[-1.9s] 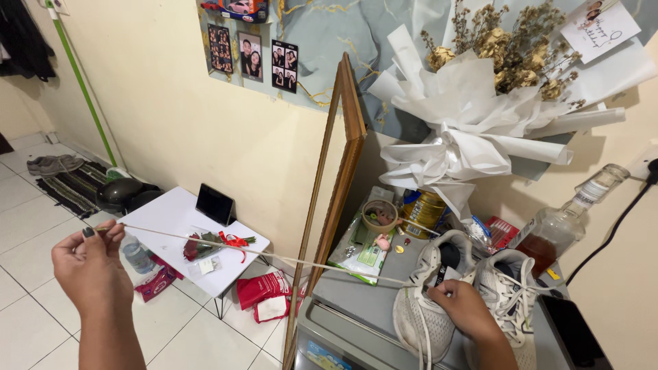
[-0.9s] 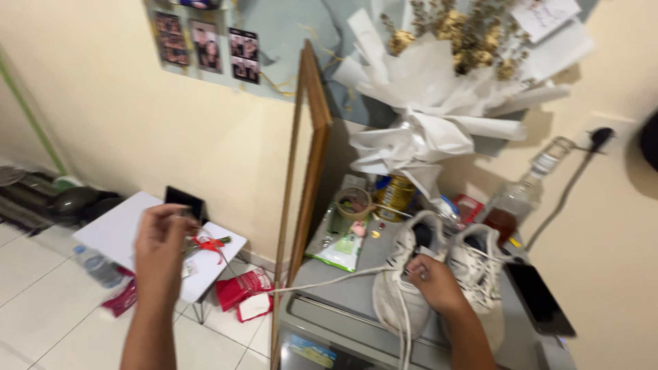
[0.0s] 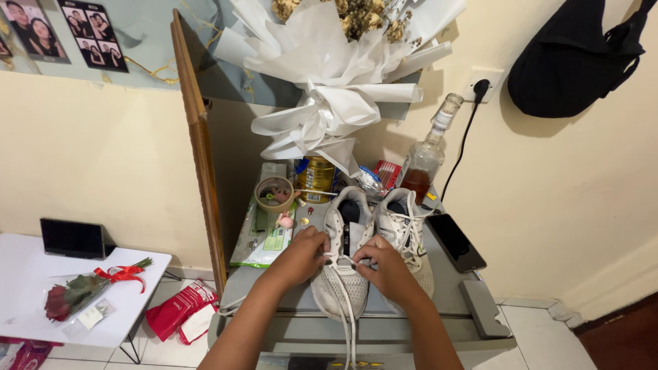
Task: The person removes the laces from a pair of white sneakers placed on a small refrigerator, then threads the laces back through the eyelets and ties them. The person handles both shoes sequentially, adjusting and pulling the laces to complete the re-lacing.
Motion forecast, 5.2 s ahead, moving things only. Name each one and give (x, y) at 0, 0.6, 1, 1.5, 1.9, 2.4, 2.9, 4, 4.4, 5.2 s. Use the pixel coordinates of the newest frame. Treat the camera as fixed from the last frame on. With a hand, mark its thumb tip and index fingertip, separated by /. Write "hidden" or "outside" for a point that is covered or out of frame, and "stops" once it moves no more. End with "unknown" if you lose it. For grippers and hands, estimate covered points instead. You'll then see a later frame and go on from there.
white shoelace: (337, 267) (337, 269) (336, 267) (334, 265) (328, 262) (303, 261) (264, 275) (245, 290) (273, 291) (335, 272)
left hand: (326, 262)/(324, 251) (326, 257)/(328, 252) (324, 251)/(327, 259) (317, 256)/(314, 257) (295, 261)/(293, 268) (232, 277)/(233, 288) (144, 304)/(151, 318) outside (150, 311)/(158, 292) (307, 265)/(312, 245)
right hand: (356, 271)/(355, 263) (353, 264)/(353, 259) (353, 261)/(354, 262) (353, 264)/(352, 261) (352, 263)/(351, 258) (351, 261)/(350, 255) (353, 260)/(353, 256) (356, 255)/(356, 248) (353, 262)/(349, 254) (355, 285)/(358, 277)

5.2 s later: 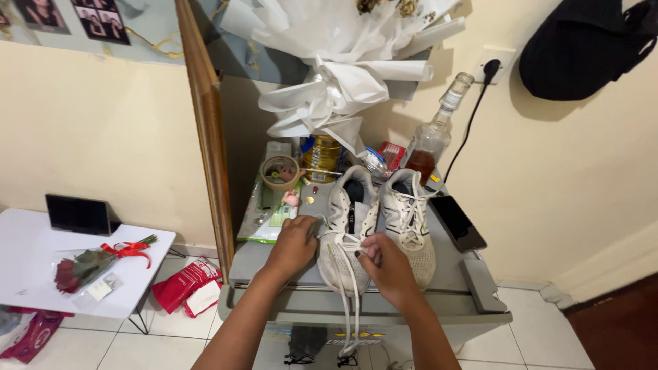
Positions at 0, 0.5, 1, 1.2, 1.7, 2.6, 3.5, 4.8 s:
white shoelace: (339, 247) (338, 248) (341, 248) (346, 247) (353, 248) (360, 267) (360, 263) (415, 248)
white mesh sneaker: (347, 233) (349, 231) (350, 231) (350, 231) (350, 231) (354, 227) (355, 228) (365, 231)
left hand: (311, 239)/(316, 221) (321, 246)/(321, 234) (332, 261)/(322, 260) (330, 253)/(325, 248) (350, 230)/(353, 223) (354, 238)/(362, 237) (360, 231)/(363, 230) (354, 236)/(361, 234)
right hand: (359, 259)/(363, 252) (352, 268)/(354, 265) (357, 263)/(359, 260) (367, 246)/(370, 245) (366, 231)/(372, 233) (376, 233)/(375, 235) (382, 239)/(382, 239) (561, 286)/(559, 288)

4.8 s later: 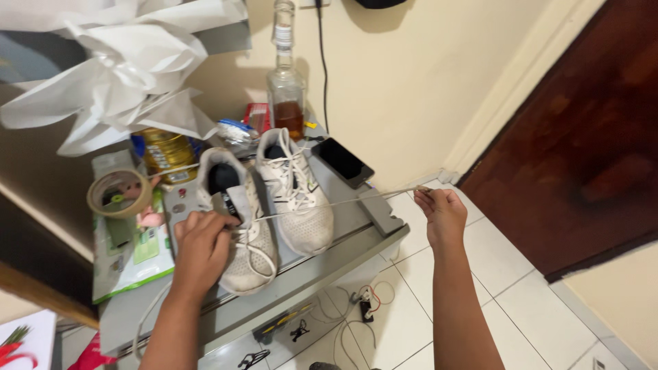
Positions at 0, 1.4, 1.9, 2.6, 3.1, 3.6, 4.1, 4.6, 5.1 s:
white shoelace: (308, 209) (353, 210) (348, 207) (352, 211) (337, 218) (340, 215) (345, 211) (307, 222) (239, 239)
left hand: (226, 232)/(236, 225) (256, 245)/(241, 232) (252, 244)/(246, 235) (231, 255)/(234, 241) (228, 245)/(223, 228) (234, 248)/(234, 242) (228, 246)/(226, 234) (223, 254)/(217, 240) (223, 256)/(211, 247)
right hand: (433, 191)/(433, 193) (533, 198)/(533, 200) (526, 189)/(528, 189) (526, 187)/(528, 188) (490, 178)/(492, 178) (503, 180)/(504, 182) (510, 179)/(514, 179) (384, 180)/(379, 177) (256, 238)/(257, 227)

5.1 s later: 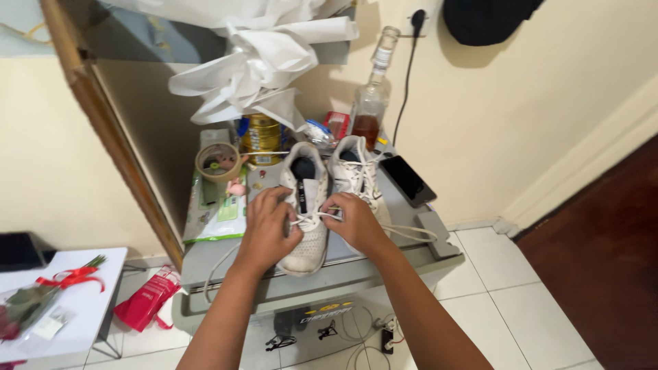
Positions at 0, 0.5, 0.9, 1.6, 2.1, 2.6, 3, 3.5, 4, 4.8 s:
white shoelace: (311, 219) (311, 222) (313, 218) (313, 217) (304, 218) (290, 220) stops
left hand: (295, 229)/(288, 219) (304, 218)/(306, 212) (305, 218)/(308, 214) (303, 218)/(311, 195) (284, 209)/(291, 200) (272, 213)/(287, 192) (274, 211)/(284, 190) (274, 202)/(270, 198) (274, 200)/(273, 196) (302, 186)/(306, 179)
right hand: (324, 221)/(327, 212) (320, 219)/(322, 212) (323, 226)/(321, 219) (322, 219)/(327, 217) (327, 207)/(326, 207) (297, 205)/(295, 200) (295, 205)/(293, 199) (299, 208)/(296, 201) (304, 210)/(304, 205) (298, 208)/(297, 199)

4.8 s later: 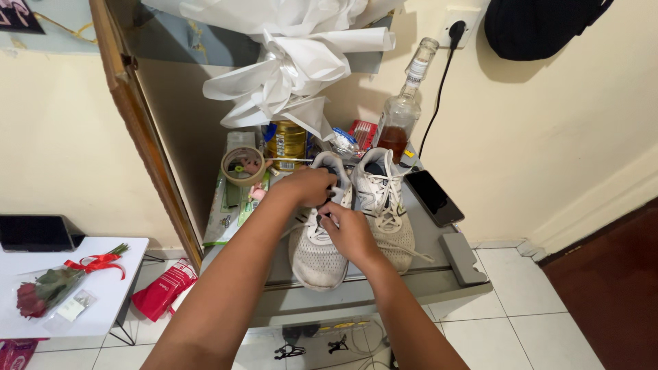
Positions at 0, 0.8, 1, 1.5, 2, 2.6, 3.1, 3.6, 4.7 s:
white shoelace: (317, 232) (317, 232) (317, 232) (317, 232) (317, 232) (317, 232) (318, 225) (309, 225) (236, 234)
left hand: (326, 197)/(330, 189) (325, 184)/(329, 176) (326, 186)/(327, 176) (325, 187)/(326, 175) (324, 185)/(326, 173) (310, 187)/(299, 179) (302, 217)/(300, 212) (284, 217)/(278, 215) (114, 264)/(120, 269)
right hand: (322, 220)/(321, 211) (325, 218)/(324, 211) (332, 217)/(331, 211) (323, 218)/(322, 211) (322, 218)/(320, 210) (322, 217)/(321, 212) (337, 206)/(332, 204) (340, 209)/(333, 202) (324, 216)/(326, 216)

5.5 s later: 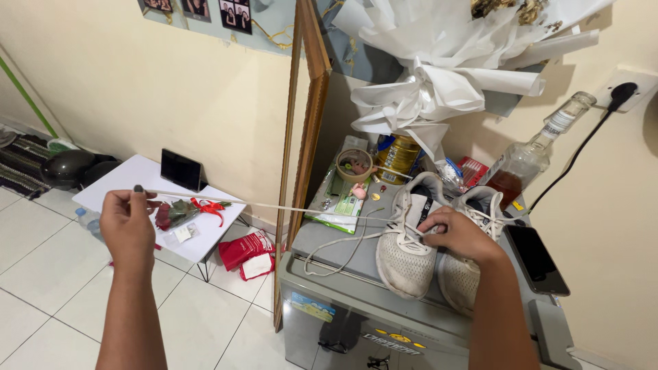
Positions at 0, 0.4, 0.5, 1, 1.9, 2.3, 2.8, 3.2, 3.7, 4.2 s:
white shoelace: (308, 212) (314, 218) (321, 233) (370, 236) (386, 228) (378, 221) (416, 238) (404, 263) (358, 235) (434, 250)
white mesh sneaker: (410, 235) (411, 236) (410, 236) (414, 238) (417, 236) (417, 237) (425, 238) stops
left hand: (139, 190)/(142, 196) (153, 191)/(155, 196) (179, 193)/(179, 199) (337, 245)/(340, 238) (361, 234)/(365, 230) (367, 227)/(374, 222) (400, 254)/(420, 241) (425, 240)/(427, 238) (429, 224)/(437, 224) (436, 230)/(442, 233)
right hand: (427, 242)/(423, 235) (423, 237)/(423, 233) (419, 236)/(420, 231) (420, 238)/(419, 234) (425, 240)/(423, 235) (428, 238)/(424, 232) (435, 231)/(425, 236) (424, 258)/(419, 257) (446, 229)/(457, 235) (453, 234)/(452, 237)

